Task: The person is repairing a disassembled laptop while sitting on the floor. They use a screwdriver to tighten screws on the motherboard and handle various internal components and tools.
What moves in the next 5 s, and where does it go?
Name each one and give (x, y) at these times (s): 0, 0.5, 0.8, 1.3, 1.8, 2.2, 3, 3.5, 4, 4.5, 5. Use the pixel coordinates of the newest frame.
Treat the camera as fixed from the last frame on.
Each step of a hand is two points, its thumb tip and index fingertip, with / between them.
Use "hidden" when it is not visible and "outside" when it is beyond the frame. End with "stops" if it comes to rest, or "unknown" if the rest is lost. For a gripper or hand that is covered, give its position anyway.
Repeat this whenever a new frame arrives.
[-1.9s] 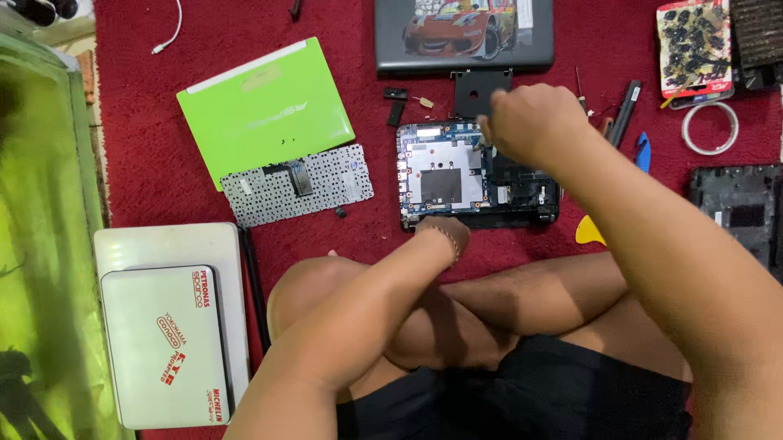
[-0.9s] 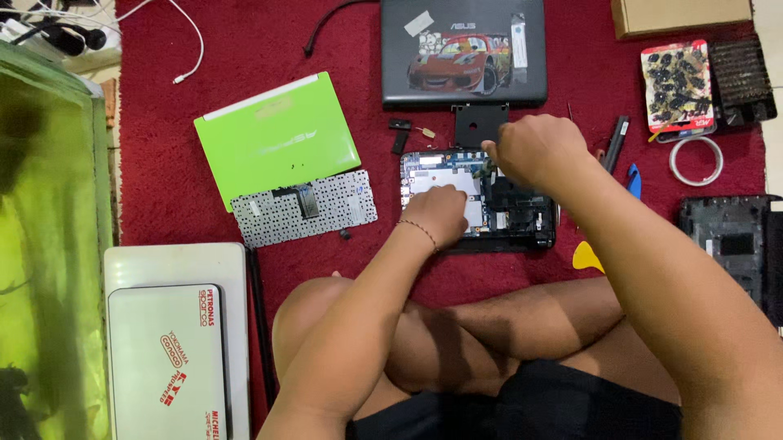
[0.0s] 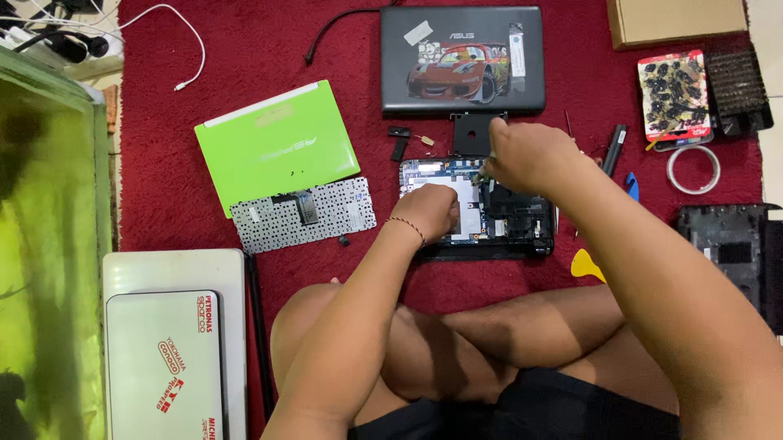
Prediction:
black and silver screwdriver: (488, 167) (483, 172) (485, 166) (489, 168) (521, 174) (558, 191) (561, 190) (498, 222) (477, 219) (467, 221) (444, 221)
left hand: (451, 214)/(448, 217) (453, 213)/(451, 221) (456, 211)/(452, 218) (453, 207)/(452, 213) (460, 197)/(459, 197) (479, 172)/(479, 168) (480, 188)/(479, 182) (437, 199)/(433, 192) (422, 207)/(424, 207) (423, 201)/(425, 205) (406, 200)/(408, 200)
right hand: (481, 164)/(503, 146) (482, 162)/(499, 153) (482, 161)/(499, 145) (487, 174)/(500, 149) (518, 191)/(527, 175) (564, 188)/(584, 190) (566, 189)/(592, 187) (495, 225)/(506, 210) (469, 226)/(479, 213) (462, 225)/(471, 214) (446, 224)/(458, 207)

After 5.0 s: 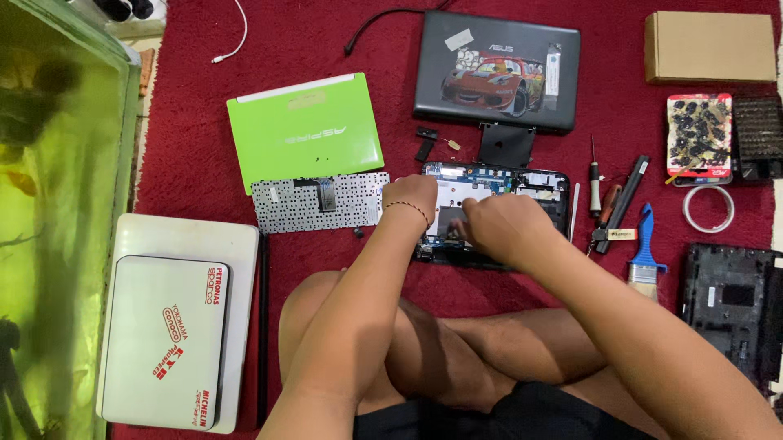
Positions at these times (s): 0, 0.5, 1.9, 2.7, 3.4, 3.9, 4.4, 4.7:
black and silver screwdriver: (462, 226) (458, 228) (458, 231) (458, 230) (472, 234) (494, 291) stops
small black laptop speaker with wire: (426, 143) (426, 143) (426, 143) (426, 143) (426, 143) (426, 143) (427, 138) (465, 145)
left hand: (424, 202)/(425, 201) (408, 179)/(410, 184) (418, 192)/(416, 191) (434, 204)/(431, 200) (435, 207)/(432, 192) (416, 195)/(416, 193) (424, 178)/(417, 174) (458, 174)/(450, 157)
right hand: (464, 228)/(477, 214) (466, 230)/(476, 215) (456, 239)/(472, 218) (462, 232)/(471, 216) (482, 243)/(481, 225) (497, 278)/(501, 268) (443, 147)/(445, 135) (485, 160)/(482, 152)

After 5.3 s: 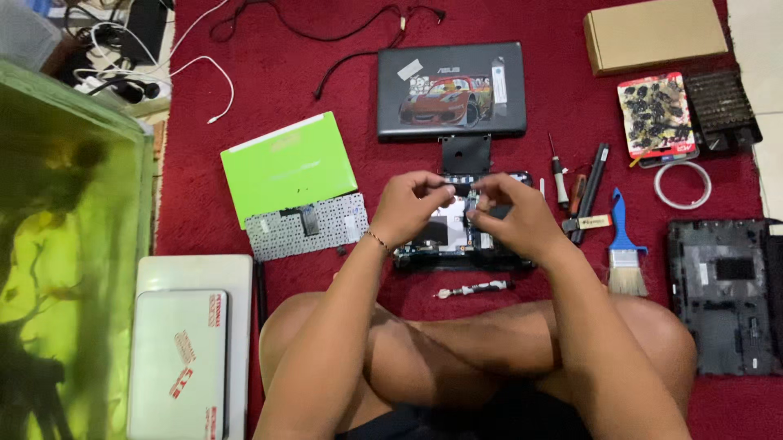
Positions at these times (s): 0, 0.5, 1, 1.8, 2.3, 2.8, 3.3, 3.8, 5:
small black laptop speaker with wire: (458, 189) (424, 176) (421, 173) (425, 176) (429, 175) (431, 177) (429, 175) (430, 176) (417, 179)
left hand: (455, 194)/(454, 185) (425, 181)/(422, 172) (424, 182)/(423, 179) (428, 189)/(429, 181) (429, 190)/(430, 181) (429, 187)/(431, 188) (424, 192)/(428, 183) (430, 192)/(431, 182) (412, 190)/(415, 185)
right hand: (478, 213)/(473, 194) (478, 195)/(472, 179) (469, 183)/(466, 173) (470, 186)/(468, 178) (472, 186)/(468, 175) (473, 187)/(469, 174) (473, 187)/(471, 168) (471, 183)/(471, 171) (435, 188)/(433, 180)

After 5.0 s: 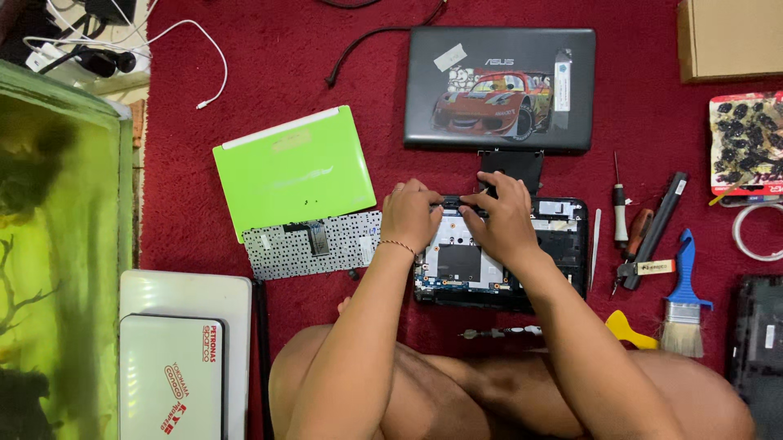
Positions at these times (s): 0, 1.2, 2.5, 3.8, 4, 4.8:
left hand: (438, 210)/(441, 203) (456, 224)/(456, 213) (491, 258)/(483, 215) (492, 254)/(487, 213) stops
right hand: (466, 211)/(464, 201) (544, 226)/(539, 200) (552, 229)/(552, 212) (546, 221)/(544, 204) (547, 217)/(544, 207) (549, 217)/(546, 215)

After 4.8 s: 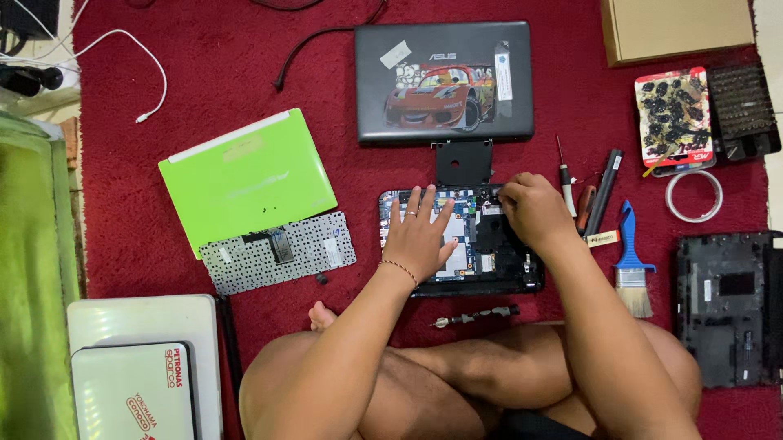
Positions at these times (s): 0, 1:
right hand: (505, 200)/(503, 199) (482, 210)/(482, 200)

